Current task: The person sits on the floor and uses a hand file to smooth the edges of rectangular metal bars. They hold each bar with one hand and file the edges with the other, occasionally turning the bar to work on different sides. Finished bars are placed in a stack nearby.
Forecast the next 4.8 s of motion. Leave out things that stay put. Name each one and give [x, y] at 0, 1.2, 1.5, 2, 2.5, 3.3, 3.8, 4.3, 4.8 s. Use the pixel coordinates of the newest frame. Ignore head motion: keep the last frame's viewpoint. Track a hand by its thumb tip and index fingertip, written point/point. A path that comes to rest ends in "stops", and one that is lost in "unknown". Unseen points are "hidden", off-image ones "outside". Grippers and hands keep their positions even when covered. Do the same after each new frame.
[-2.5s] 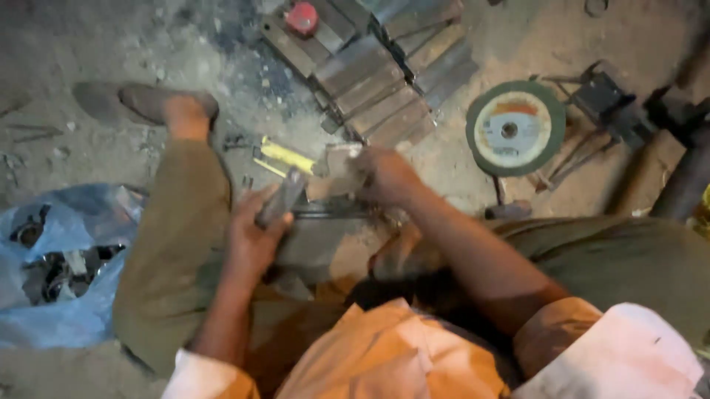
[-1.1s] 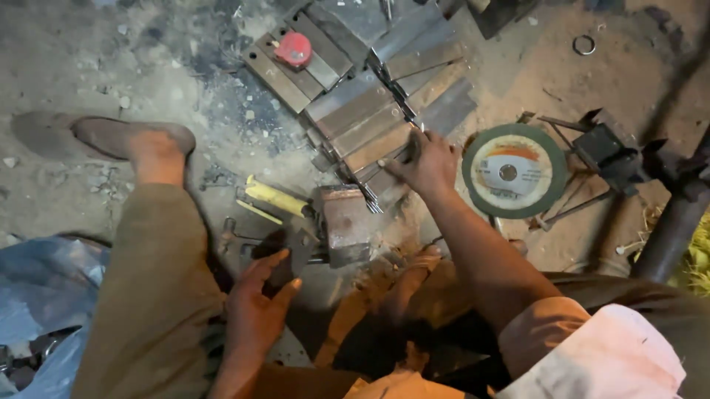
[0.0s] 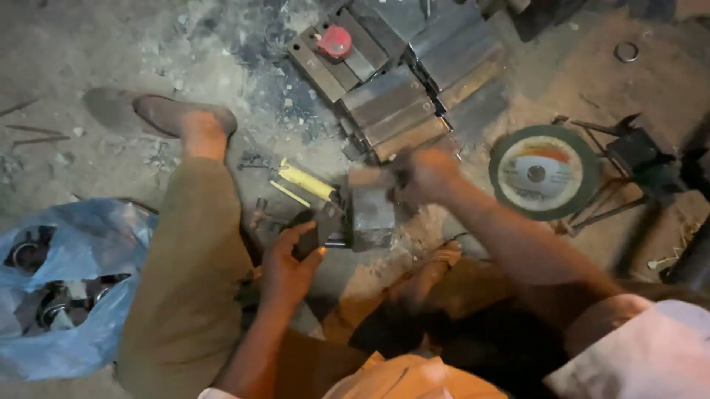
grey flat metal strip: [319, 229] [386, 221] [386, 221] hidden hidden [375, 220] stops
rusty rectangular metal bar: [375, 177] [373, 210] [374, 212] [368, 213] [371, 219] [362, 216] [356, 217] stops
left hand: [324, 253]/[313, 226] [356, 239]/[363, 205] [356, 240]/[365, 206] [328, 248]/[316, 210] [333, 252]/[318, 211] [332, 237]/[344, 195] [336, 238]/[347, 195] stops
right hand: [395, 198]/[398, 175] [414, 229]/[410, 204] [415, 229]/[411, 205] [413, 222]/[411, 208] [415, 230]/[412, 217] [410, 227]/[408, 198] stops

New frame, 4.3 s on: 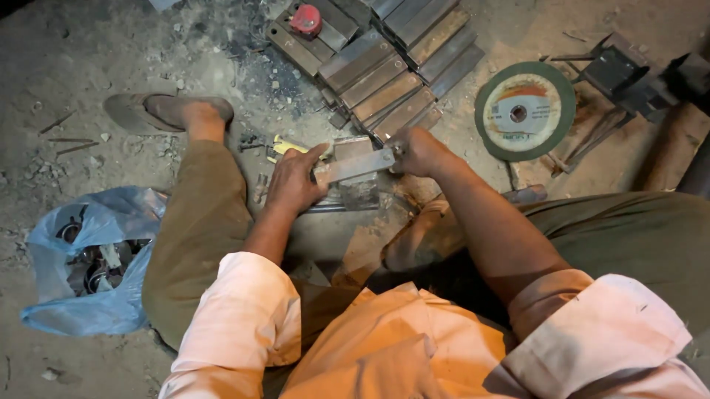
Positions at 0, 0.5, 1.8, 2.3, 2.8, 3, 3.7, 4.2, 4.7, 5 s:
grey flat metal strip: [358, 165] [359, 166] hidden hidden [351, 163] [357, 164] [364, 167] [365, 161] [371, 156] [369, 155]
rusty rectangular metal bar: [338, 166] [339, 167] [352, 160] [348, 160] [348, 158] hidden hidden hidden hidden hidden
small white chalk marker: hidden hidden [402, 139] [396, 142] [387, 127] [390, 127] [399, 126] [405, 125] [395, 148] [390, 151]
left hand: [323, 181]/[325, 145] [323, 183]/[324, 147] [327, 189]/[305, 158] [321, 193]/[300, 158] [326, 189]/[315, 147] [329, 179]/[332, 143] [336, 182]/[341, 143] [360, 178]/[358, 133] [371, 162]/[372, 143] [371, 162]/[372, 140]
right hand: [393, 170]/[387, 148] [393, 170]/[389, 149] [397, 167]/[399, 154] [393, 166]/[391, 156] [391, 168]/[388, 143] [390, 164]/[388, 145] [396, 169]/[390, 148] [413, 141]/[399, 134] [396, 152]/[397, 144] [391, 150]/[394, 144]

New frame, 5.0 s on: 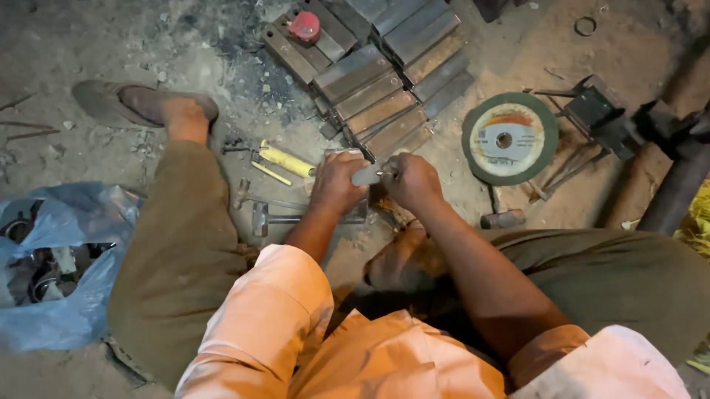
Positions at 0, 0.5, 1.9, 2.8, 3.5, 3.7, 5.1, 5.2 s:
grey flat metal strip: [363, 176] [363, 177] [366, 174] [369, 178] [365, 173] [366, 176] [279, 213] [271, 216]
rusty rectangular metal bar: hidden hidden [319, 180] [319, 183] [323, 182] [320, 183] [349, 185] [349, 185]
small white chalk marker: [384, 174] hidden hidden hidden hidden hidden [384, 147] [386, 151]
left hand: [364, 184]/[367, 162] [362, 180]/[369, 162] [363, 179]/[353, 128] [368, 184]/[356, 131] [354, 167]/[360, 128] [359, 179]/[359, 133] [294, 230]/[258, 187] [289, 229]/[252, 193]
right hand: [385, 174]/[388, 168] [384, 172]/[386, 168] [383, 165]/[385, 156] [381, 170]/[386, 162] [385, 174]/[384, 169] [385, 178]/[386, 172] [383, 158]/[379, 140] [391, 150]/[384, 135]

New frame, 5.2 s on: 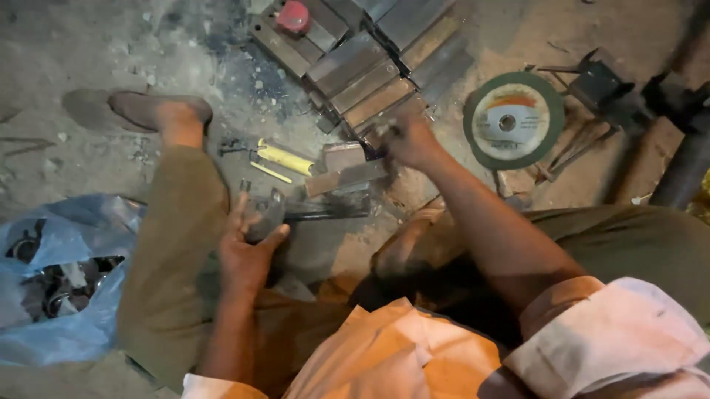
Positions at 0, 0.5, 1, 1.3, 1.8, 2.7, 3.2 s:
grey flat metal strip: [266, 218] [322, 212] [335, 233] stops
rusty rectangular metal bar: [345, 177] [345, 176] [330, 184] [353, 183] [383, 125] [401, 126] [397, 127]
small white chalk marker: [381, 139] [391, 155] [338, 159] [356, 157] [387, 98] [424, 110] [436, 103]
left hand: [286, 231]/[244, 196] [310, 198]/[312, 182] [304, 203]/[300, 185] [308, 201]/[303, 182] [313, 203]/[305, 180] [315, 212]/[309, 192] [311, 206]/[307, 187]
right hand: [386, 138]/[378, 122] [386, 153]/[386, 165] [355, 186]/[339, 167] [376, 177]/[357, 165] [398, 119]/[387, 101] [378, 148]/[418, 108] [402, 121]/[427, 105]

